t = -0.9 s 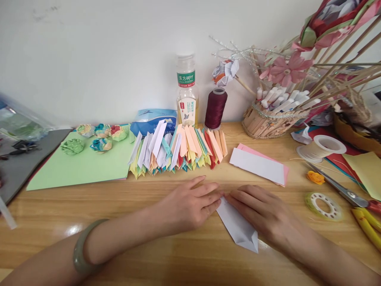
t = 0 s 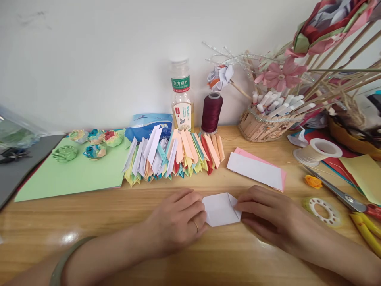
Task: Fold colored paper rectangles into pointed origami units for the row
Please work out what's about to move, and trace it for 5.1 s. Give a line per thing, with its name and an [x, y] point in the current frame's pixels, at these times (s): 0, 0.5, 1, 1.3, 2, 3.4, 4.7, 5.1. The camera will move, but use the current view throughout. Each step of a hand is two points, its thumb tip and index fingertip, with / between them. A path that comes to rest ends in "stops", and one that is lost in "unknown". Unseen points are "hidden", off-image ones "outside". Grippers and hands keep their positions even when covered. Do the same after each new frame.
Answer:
white folded paper with pointed ends: [220, 209] [218, 203] [216, 203] [218, 203] [217, 202] [216, 205] stops
left hand: [211, 221]/[206, 217] [203, 205]/[204, 211] [198, 202]/[202, 203] [201, 201]/[203, 206] [203, 203]/[203, 204] [201, 212]/[203, 214] [198, 208]/[207, 212] [206, 214]/[216, 213]
right hand: [245, 215]/[233, 212] [238, 198]/[234, 200] [231, 197]/[234, 199] [240, 196]/[237, 202] [241, 203]/[236, 207] [232, 204]/[235, 213] [238, 207]/[231, 212] [242, 219]/[226, 216]

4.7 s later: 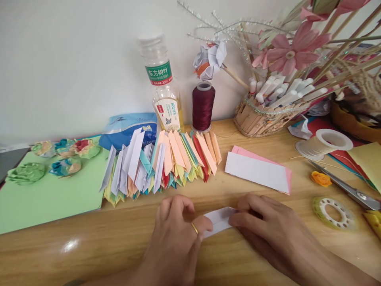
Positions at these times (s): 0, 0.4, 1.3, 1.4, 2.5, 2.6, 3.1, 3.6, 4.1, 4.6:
white folded paper with pointed ends: [217, 221] [218, 221] [218, 227] [217, 236] [221, 228] [220, 229] [219, 225] [219, 223] [215, 224] [222, 213]
left hand: [195, 226]/[206, 229] [204, 238]/[216, 232] [191, 225]/[199, 220] [196, 225]/[201, 211] [204, 236]/[204, 240] [205, 236]/[205, 241] [207, 234]/[204, 239] [201, 225]/[200, 236] [207, 231]/[214, 228] [200, 250]/[214, 223]
right hand: [241, 220]/[233, 226] [247, 238]/[228, 233] [265, 270]/[236, 262] outside [246, 229]/[240, 232] [245, 229]/[240, 233] [242, 223]/[242, 232] [241, 217]/[243, 230] [245, 239]/[221, 226] [235, 263]/[213, 228]

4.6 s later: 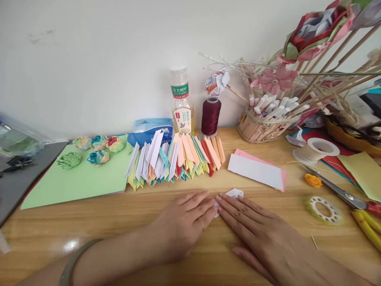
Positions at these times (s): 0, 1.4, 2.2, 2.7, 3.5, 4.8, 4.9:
white folded paper with pointed ends: [224, 201] [223, 203] [223, 203] [226, 202] [217, 207] [225, 209] [216, 211]
left hand: [205, 227]/[217, 209] [204, 225]/[217, 222] [208, 222]/[218, 216] [206, 221]/[219, 216] [212, 213]/[207, 215] [208, 209]/[208, 213] [212, 211]/[211, 213]
right hand: [234, 242]/[216, 211] [234, 243]/[215, 210] [237, 195]/[240, 201] [245, 192]/[239, 196] [231, 209]/[225, 211] [230, 207]/[231, 212] [230, 211]/[231, 219]

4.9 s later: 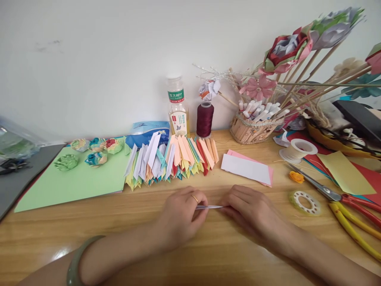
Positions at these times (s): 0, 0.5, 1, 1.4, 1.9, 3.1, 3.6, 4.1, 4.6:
white folded paper with pointed ends: [211, 207] [217, 220] [218, 223] [219, 225] [226, 226] [158, 154] hidden hidden hidden
left hand: [207, 206]/[205, 208] [213, 218]/[209, 223] [211, 221]/[204, 229] [215, 222]/[205, 230] [217, 228]/[215, 227] [164, 158]/[161, 155] [157, 150]/[159, 150] [194, 200]/[196, 203] [203, 214]/[208, 214]
right hand: [223, 206]/[224, 213] [224, 219]/[224, 228] [228, 223]/[226, 235] [228, 226]/[227, 236] [240, 229]/[237, 231] [247, 202]/[232, 202] [262, 176]/[252, 166] [261, 173]/[260, 173] [264, 171]/[259, 171]

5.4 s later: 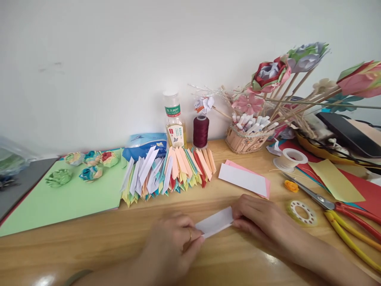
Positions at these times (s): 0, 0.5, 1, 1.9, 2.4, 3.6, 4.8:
white paper rectangle: [214, 223] [215, 222] [215, 223] [215, 222] [216, 222] [212, 222] [220, 213]
left hand: [201, 233]/[206, 243] [198, 228]/[198, 235] [191, 228]/[197, 230] [197, 224]/[206, 226] [194, 227]/[208, 225] [204, 226]/[202, 211] [198, 216]/[198, 214]
right hand: [233, 217]/[239, 227] [233, 211]/[232, 215] [235, 210]/[228, 202] [233, 211]/[232, 213] [232, 212]/[230, 210] [230, 226]/[213, 219] [236, 208]/[233, 198]

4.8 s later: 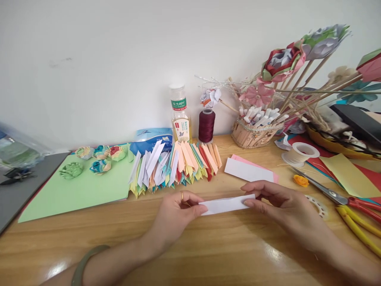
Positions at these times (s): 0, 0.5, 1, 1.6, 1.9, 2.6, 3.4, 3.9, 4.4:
white paper rectangle: [227, 205] [228, 207] [228, 209] [226, 206] [226, 204] [228, 205] [227, 209] [223, 214] [222, 215]
left hand: [205, 207]/[205, 206] [206, 206]/[203, 206] [205, 208]/[203, 208] [204, 210]/[202, 212] [205, 207]/[202, 210] [206, 207]/[202, 209] [205, 210]/[208, 214] [209, 237]/[213, 241] [204, 234]/[206, 239]
right hand: [244, 199]/[240, 191] [247, 201]/[244, 191] [248, 203]/[245, 194] [247, 198]/[246, 203] [249, 199]/[250, 205] [250, 198]/[247, 201] [254, 201]/[248, 204] [250, 215]/[239, 215] [247, 214]/[237, 212]

